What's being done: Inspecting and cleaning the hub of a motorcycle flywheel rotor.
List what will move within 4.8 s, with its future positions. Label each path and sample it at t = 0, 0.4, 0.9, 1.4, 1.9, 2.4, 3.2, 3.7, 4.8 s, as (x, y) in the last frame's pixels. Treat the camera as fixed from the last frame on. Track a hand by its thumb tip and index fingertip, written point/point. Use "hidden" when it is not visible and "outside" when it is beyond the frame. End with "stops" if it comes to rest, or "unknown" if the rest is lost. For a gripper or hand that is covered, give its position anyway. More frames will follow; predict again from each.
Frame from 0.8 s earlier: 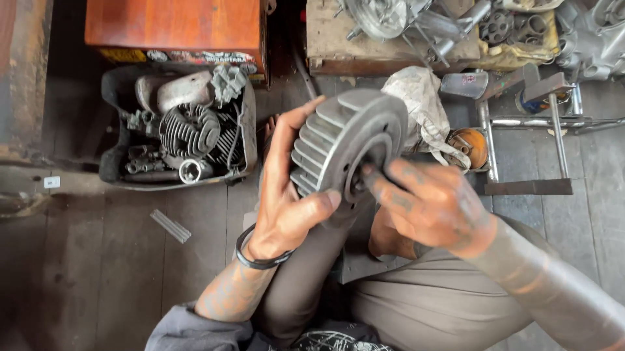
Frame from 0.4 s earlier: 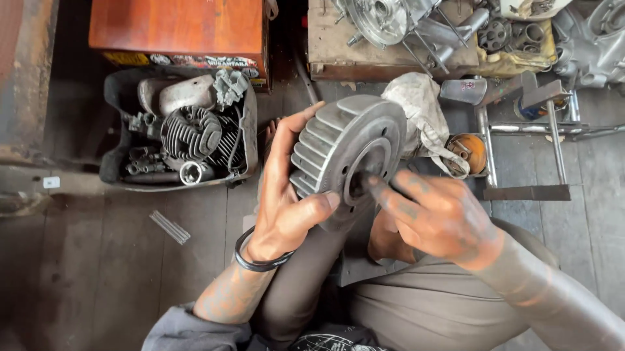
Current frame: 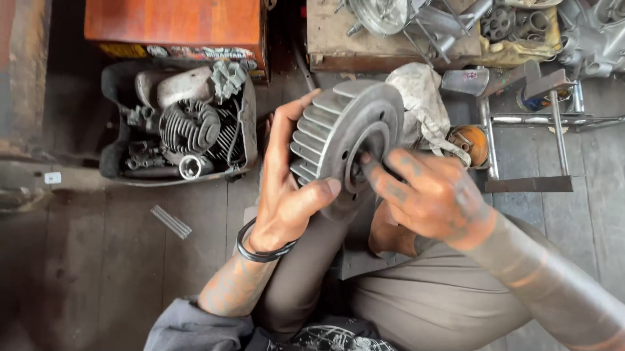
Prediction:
finned metal flywheel rotor: (349, 146) (346, 150) (351, 148) (321, 141) (315, 141) (326, 138) (335, 140) (295, 131) (267, 152)
folded gray sandpaper: (379, 161) (379, 174) (376, 158) (524, 162) (543, 194) (550, 208) (558, 196) hidden (426, 127)
left hand: (331, 187)/(319, 98) (321, 187)/(318, 100) (328, 182)/(322, 96) (296, 175)/(283, 89) (291, 176)/(274, 93) (305, 173)/(282, 91) (318, 176)/(297, 85) (256, 175)/(264, 88) (233, 193)/(226, 90)
right hand: (395, 178)/(366, 163) (388, 186)/(362, 173) (385, 168)/(362, 158) (534, 149)/(506, 141) (550, 178)/(528, 182) (552, 194)/(546, 206) (584, 174)/(554, 199) unknown

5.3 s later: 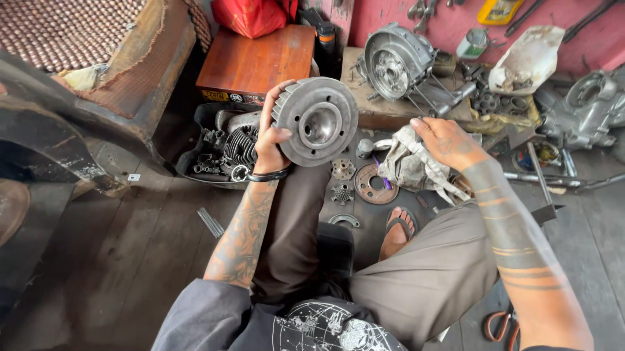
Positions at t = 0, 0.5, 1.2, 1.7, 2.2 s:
finned metal flywheel rotor: (314, 121) (388, 154) (420, 129) (384, 157) (375, 130)
folded gray sandpaper: (436, 145) (470, 133) (483, 126) (445, 122) (447, 105)
left hand: (289, 133)/(291, 78) (329, 165)/(383, 86) (387, 161)/(401, 75) (345, 118)/(388, 132) (325, 111)/(365, 115)
right hand: (419, 119)/(419, 135) (494, 125)/(464, 142) (463, 136)/(468, 110) (414, 139)/(436, 130) (466, 98)/(448, 110)

